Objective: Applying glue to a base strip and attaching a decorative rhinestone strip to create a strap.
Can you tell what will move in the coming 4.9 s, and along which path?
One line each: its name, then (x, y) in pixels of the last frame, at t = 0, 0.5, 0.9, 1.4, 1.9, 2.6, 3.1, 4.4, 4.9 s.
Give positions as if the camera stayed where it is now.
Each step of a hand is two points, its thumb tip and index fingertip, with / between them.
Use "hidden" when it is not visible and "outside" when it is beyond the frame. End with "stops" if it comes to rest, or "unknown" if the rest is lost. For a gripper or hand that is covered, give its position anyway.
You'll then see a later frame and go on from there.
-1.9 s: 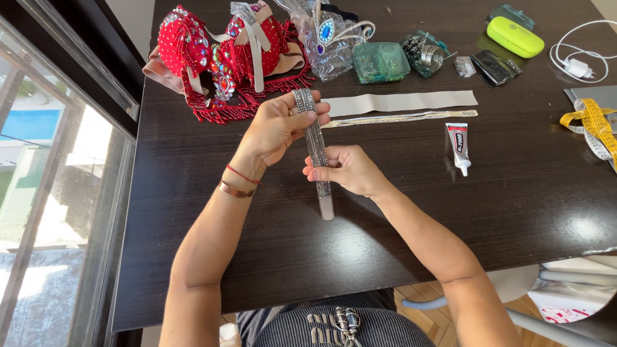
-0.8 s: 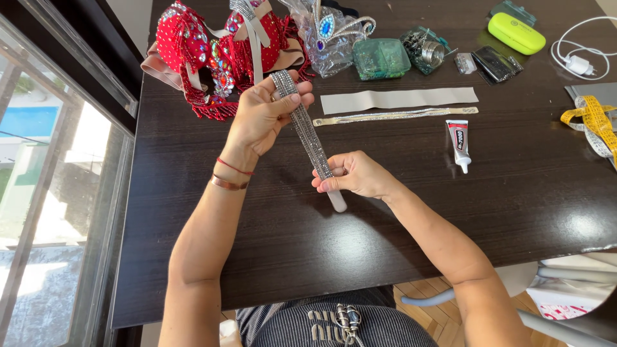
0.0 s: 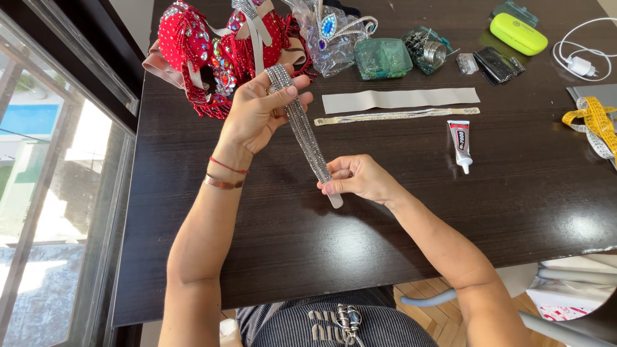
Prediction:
silver rhinestone strap with beige end tabs: (296, 114) (303, 116) (299, 106) (308, 108) stops
left hand: (296, 89)/(292, 69) (308, 98)/(303, 73) (311, 110)/(291, 68) (322, 135)/(305, 80) (316, 143)/(298, 72) (317, 150)/(307, 79) (318, 148)/(309, 81) (317, 138)/(310, 77) (320, 138)/(311, 77)
right hand: (324, 192)/(320, 174) (315, 193)/(312, 175) (320, 181)/(318, 160) (325, 179)/(326, 152) (325, 180)/(331, 144) (324, 173)/(336, 143) (328, 168)/(337, 140) (325, 170)/(340, 140) (325, 172)/(339, 141)

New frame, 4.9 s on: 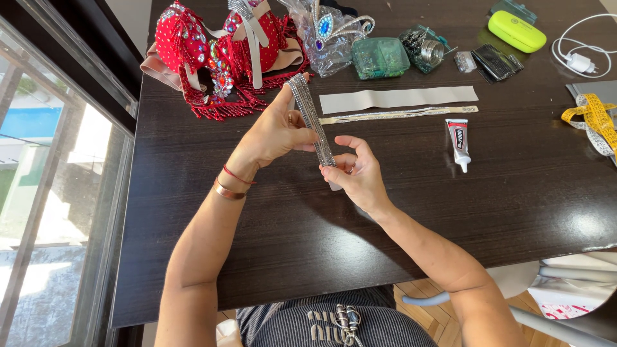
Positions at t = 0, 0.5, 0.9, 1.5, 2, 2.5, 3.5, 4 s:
silver rhinestone strap with beige end tabs: (308, 106) (306, 106) (306, 105) (310, 122) (317, 114) (317, 112) (313, 112) (306, 110)
left hand: (318, 138)/(308, 77) (313, 129)/(305, 77) (313, 127)/(305, 77) (311, 107)/(320, 106) (314, 111)/(320, 114) (317, 111)/(324, 114) (302, 81)/(316, 97) (280, 76)/(309, 77)
right hand: (323, 172)/(338, 141) (323, 173)/(337, 141) (323, 173)/(337, 141) (313, 188)/(315, 167) (307, 146)/(315, 121) (303, 142)/(319, 109) (304, 153)/(316, 112) (316, 186)/(321, 148)

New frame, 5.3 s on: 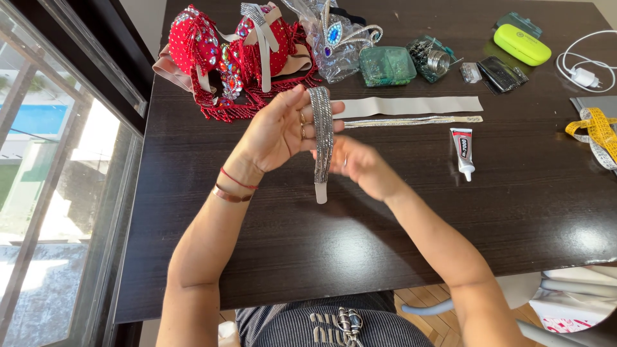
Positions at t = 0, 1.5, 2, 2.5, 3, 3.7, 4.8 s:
silver rhinestone strap with beige end tabs: (323, 120) (333, 122) (331, 119) (331, 121) (337, 110) (332, 112) (330, 120)
left hand: (299, 88)/(332, 96) (336, 133)/(342, 130) (340, 134)/(342, 131) (341, 133)/(343, 132) (345, 139)/(347, 138) (335, 122)/(334, 119) (334, 126)/(333, 125)
right hand: (346, 158)/(322, 147) (321, 106)/(330, 85) (331, 96)/(331, 87) (325, 112)/(329, 88) (341, 86)/(341, 71) (335, 91)/(342, 71) (333, 107)/(349, 67)

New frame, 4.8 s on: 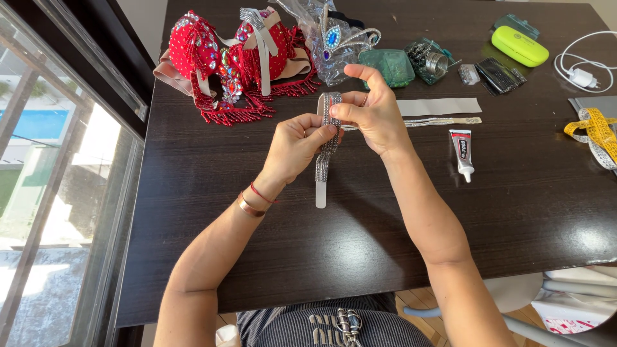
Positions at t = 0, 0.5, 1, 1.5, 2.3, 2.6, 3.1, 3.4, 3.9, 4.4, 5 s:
silver rhinestone strap with beige end tabs: (330, 123) (331, 120) (336, 125) (331, 138) (332, 134) (339, 136) (330, 123) (335, 120) (333, 117) (346, 97) (369, 89)
left hand: (334, 129)/(333, 128) (335, 128)/(337, 130) (339, 134)/(339, 134) (331, 120)/(334, 116) (329, 121)/(330, 115) (335, 124)/(335, 134) (340, 139)/(331, 132) (336, 130)/(341, 130) (319, 120)/(348, 130) (322, 124)/(351, 134) (347, 162)/(349, 140)
right hand: (333, 110)/(348, 72) (334, 105)/(348, 65) (338, 91)/(356, 55) (333, 96)/(345, 56) (334, 85)/(347, 49) (335, 78)/(350, 44) (344, 64)/(366, 33) (349, 56)/(372, 25) (346, 45)/(368, 21) (377, 14)/outside outside

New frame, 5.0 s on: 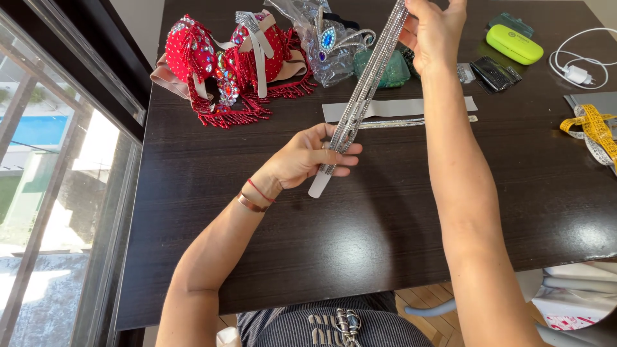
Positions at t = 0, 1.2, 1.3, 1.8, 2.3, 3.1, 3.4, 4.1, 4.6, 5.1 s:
silver rhinestone strap with beige end tabs: (365, 89) (338, 148) (338, 148) (330, 150) (323, 146) (325, 145) stops
left hand: (344, 161)/(346, 140) (350, 167)/(342, 148) (350, 174)/(344, 160) (327, 147)/(338, 145) (325, 141)/(328, 141) (333, 150)/(332, 146) stops
right hand: outside (348, 138)/(341, 142) (347, 144)/(342, 142) (339, 167)/(337, 158) (335, 172)/(333, 162) (329, 169)/(331, 168) (329, 169)/(331, 169) (324, 181)/(329, 170) stops

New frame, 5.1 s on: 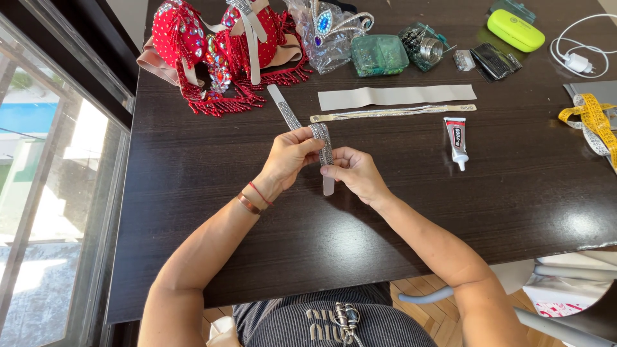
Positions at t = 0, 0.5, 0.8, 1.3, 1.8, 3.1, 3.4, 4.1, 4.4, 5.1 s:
left hand: (326, 142)/(327, 132) (327, 142)/(328, 132) (328, 144)/(329, 134) (326, 144)/(327, 134) (320, 138)/(323, 128) (328, 143)/(321, 124) (326, 144)/(321, 124) (327, 146)/(321, 123) (330, 147)/(325, 124) (324, 158)/(323, 118)
right hand: (320, 172)/(325, 160) (317, 162)/(326, 144) (318, 162)/(328, 142) (318, 161)/(328, 140) (320, 169)/(331, 141) (325, 166)/(336, 139) stops

